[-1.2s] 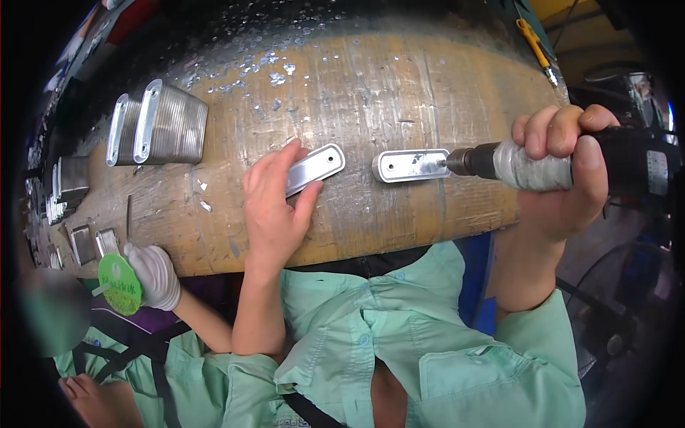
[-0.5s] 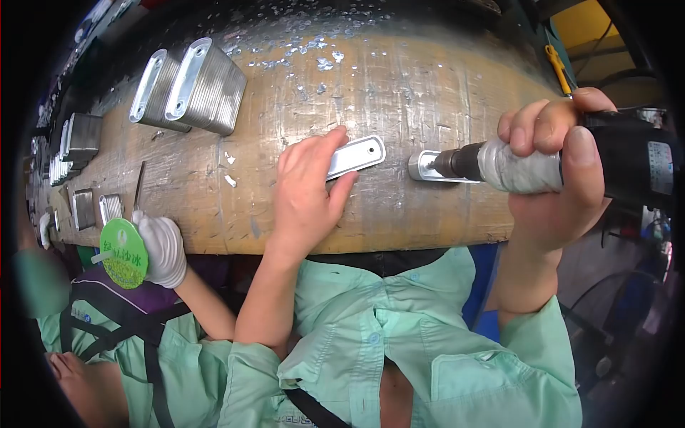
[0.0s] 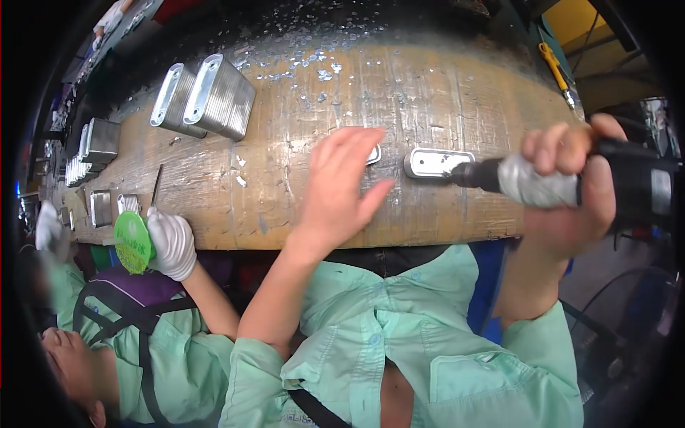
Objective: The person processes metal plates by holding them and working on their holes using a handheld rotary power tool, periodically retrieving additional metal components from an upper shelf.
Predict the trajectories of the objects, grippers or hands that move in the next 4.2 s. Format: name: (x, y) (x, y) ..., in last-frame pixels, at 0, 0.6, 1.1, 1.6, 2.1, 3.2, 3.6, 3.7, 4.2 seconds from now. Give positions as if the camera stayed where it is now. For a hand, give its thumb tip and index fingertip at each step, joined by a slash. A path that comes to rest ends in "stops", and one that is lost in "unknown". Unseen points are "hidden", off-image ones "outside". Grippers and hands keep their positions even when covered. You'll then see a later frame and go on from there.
black power drill with taped grip: (567, 180) (571, 204) (572, 191) (576, 157) (567, 143) (549, 158) (572, 204) (574, 204) (563, 198)
oblong silver two-hole plate: (442, 164) (429, 154) (349, 156) (352, 154) (352, 154) (352, 154) (352, 154) (352, 154) hidden
oblong silver two-hole plate: hidden (440, 166) (440, 166) (440, 166) (440, 166) (440, 166) (440, 164) (439, 165) (371, 150)
left hand: (387, 181)/(384, 133) (426, 170)/(428, 119) (351, 170)/(338, 129) (354, 170)/(342, 130) (351, 170)/(341, 130) (357, 174)/(345, 130) (445, 180)/(460, 133) (448, 178)/(463, 133) (372, 166)/(370, 132)
right hand: (596, 177)/(592, 109) (569, 192)/(578, 158) (602, 187)/(597, 138) (607, 153)/(594, 96) (586, 128)/(575, 87) (592, 163)/(581, 95) (565, 198)/(578, 156) (570, 198)/(581, 158) (577, 192)/(578, 149)

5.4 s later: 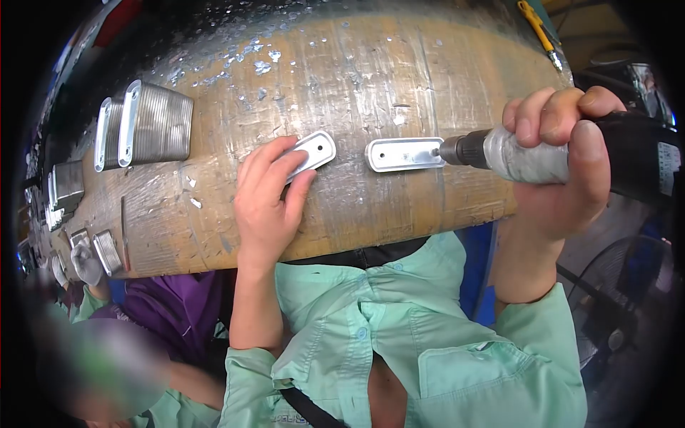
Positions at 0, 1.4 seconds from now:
black power drill with taped grip: (562, 155) (566, 236)
left hand: (308, 174)/(301, 158) (366, 184)/(370, 140)
right hand: (592, 146)/(590, 89) (571, 229)/(590, 156)

